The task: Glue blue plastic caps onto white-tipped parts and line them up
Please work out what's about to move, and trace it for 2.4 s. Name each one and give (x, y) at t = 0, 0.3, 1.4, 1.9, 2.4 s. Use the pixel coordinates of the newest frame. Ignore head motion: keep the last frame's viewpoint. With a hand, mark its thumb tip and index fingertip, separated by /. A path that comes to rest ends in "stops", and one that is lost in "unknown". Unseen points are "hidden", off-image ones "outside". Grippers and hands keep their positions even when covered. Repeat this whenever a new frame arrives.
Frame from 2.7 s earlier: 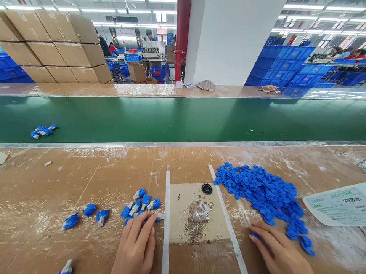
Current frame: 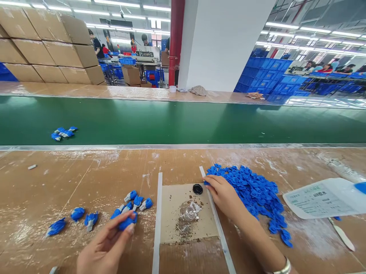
blue white-tipped part: (127, 221) (80, 223) (70, 227) stops
blue white-tipped part: (122, 227) (122, 227) (128, 237) (156, 246) (168, 247)
blue plastic cap: (206, 183) (208, 187) (193, 215) (196, 224) (191, 234)
left hand: (133, 224)/(128, 216) (86, 221)/(89, 215) (125, 244)/(131, 231) (158, 254)/(159, 234) (171, 250)/(170, 231)
right hand: (211, 184)/(203, 181) (210, 187)/(205, 190) (197, 220)/(190, 204) (198, 228)/(198, 210) (197, 237)/(194, 220)

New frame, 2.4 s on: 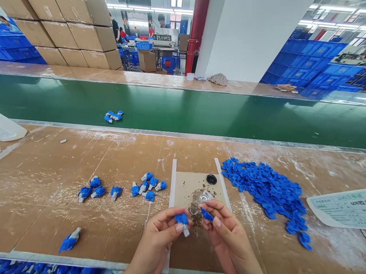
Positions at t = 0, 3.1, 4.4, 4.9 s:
white glue bottle with blue nozzle: (340, 209) (340, 209) (340, 209) (350, 208)
bunch of blue white-tipped parts: (113, 116) (113, 116) hidden (162, 121)
left hand: (186, 224)/(184, 210) (29, 254)/(14, 236) unknown

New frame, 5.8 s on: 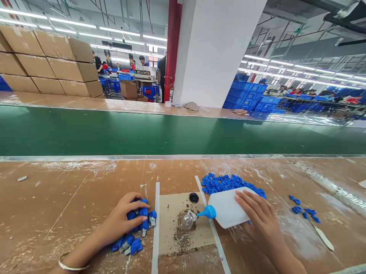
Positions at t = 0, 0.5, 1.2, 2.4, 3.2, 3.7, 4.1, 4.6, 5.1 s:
white glue bottle with blue nozzle: (230, 208) (228, 206) (229, 203) (254, 194) (314, 210) stops
pile of blue plastic caps: (228, 185) (228, 185) (228, 185) (228, 185) (228, 185) (232, 190) (231, 198) (227, 203) (227, 203)
blue white-tipped part: hidden hidden hidden hidden (136, 198) (138, 200) (139, 200) (136, 204) (138, 238)
left hand: (143, 217)/(148, 209) (147, 225)/(153, 214) (147, 221)/(153, 214) (146, 217)/(153, 208) (142, 200)/(139, 193) (140, 203)/(141, 194) (142, 203)/(141, 194) (138, 207)/(136, 198) (134, 242)/(139, 225)
right hand: (244, 210)/(234, 197) (241, 209)/(226, 200) (243, 205)/(227, 197) (258, 202)/(263, 186) (287, 218)/(300, 213) (236, 201)/(237, 191) (228, 215)/(227, 201) (222, 214)/(216, 214) (223, 217)/(220, 225)

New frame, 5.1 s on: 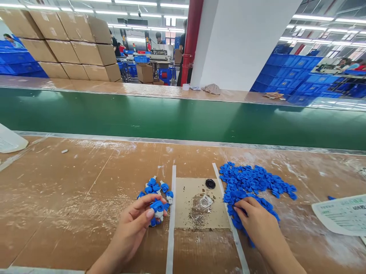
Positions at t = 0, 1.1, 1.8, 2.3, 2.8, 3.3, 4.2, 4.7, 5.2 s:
blue white-tipped part: (157, 209) (186, 230) (190, 230) hidden hidden hidden hidden hidden hidden
blue plastic cap: (236, 208) (204, 207) hidden hidden hidden hidden hidden hidden hidden
blue white-tipped part: hidden (165, 207) (165, 207) (165, 207) (165, 207) (168, 207) (192, 222) (193, 223) (117, 211)
blue plastic cap: hidden hidden hidden hidden hidden (234, 217) (202, 220) hidden hidden
left hand: (154, 211)/(157, 198) (184, 227)/(185, 220) (194, 232)/(185, 210) unknown
right hand: (239, 203)/(235, 210) (207, 212)/(202, 198) (196, 239)/(190, 220) (234, 207)/(230, 206) (232, 214)/(227, 216) (234, 219)/(229, 213) (204, 226)/(206, 212) (197, 233)/(197, 223) (235, 225)/(231, 222)

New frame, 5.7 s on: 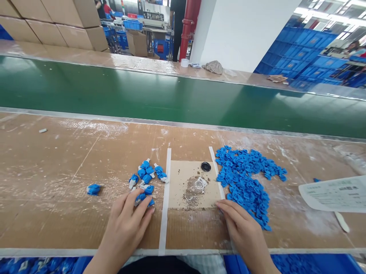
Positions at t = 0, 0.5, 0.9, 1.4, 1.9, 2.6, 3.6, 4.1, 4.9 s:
blue white-tipped part: (149, 202) (152, 202) (165, 209) (186, 209) (180, 210) hidden (102, 188) stops
blue plastic cap: (224, 207) (220, 208) (199, 187) (195, 205) hidden hidden hidden hidden hidden
blue white-tipped part: hidden hidden (141, 198) (141, 198) (141, 198) (141, 198) (167, 208) (182, 213) (185, 215)
blue plastic cap: hidden hidden hidden hidden hidden hidden (212, 191) (201, 194) (192, 211)
left hand: (147, 205)/(150, 199) (151, 207)/(158, 201) (161, 213)/(166, 203) (184, 205)/(180, 193) (190, 212)/(180, 198) (120, 190)/(121, 184) (163, 201)/(166, 199) (181, 205)/(186, 203) (188, 213)/(184, 194)
right hand: (227, 211)/(217, 205) (226, 213)/(215, 203) (202, 191)/(195, 178) (198, 211)/(200, 191) (190, 223)/(181, 210) (223, 183)/(219, 182) (214, 195)/(209, 184) (204, 200)/(203, 182) (196, 221)/(198, 201)

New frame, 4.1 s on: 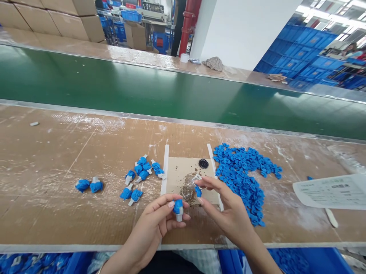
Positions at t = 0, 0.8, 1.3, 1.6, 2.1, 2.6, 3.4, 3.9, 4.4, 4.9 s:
blue white-tipped part: (178, 209) (181, 211) (172, 211) (107, 190) (89, 166) stops
blue plastic cap: (198, 191) (188, 208) hidden hidden hidden hidden hidden hidden hidden hidden
blue white-tipped part: (136, 196) (136, 196) (136, 196) (136, 196) (135, 195) (142, 196) (172, 204) (185, 212) (171, 211) (75, 198)
blue plastic cap: hidden hidden hidden hidden hidden (221, 189) (196, 185) (196, 209) hidden hidden
left hand: (177, 202)/(182, 199) (184, 209)/(181, 191) (182, 211)/(178, 196) (118, 188)/(115, 176) (130, 197)/(130, 189) (142, 199)/(145, 191) (170, 205)/(167, 191) (185, 212)/(181, 192) (179, 214)/(173, 197) (94, 196)/(94, 186)
right hand: (201, 197)/(200, 179) (192, 217)/(194, 197) (191, 218)/(187, 203) (227, 183)/(221, 182) (225, 191)/(221, 195) (223, 188)/(220, 188) (197, 190)/(196, 177) (198, 217)/(201, 195) (185, 222)/(182, 208) (227, 196)/(221, 193)

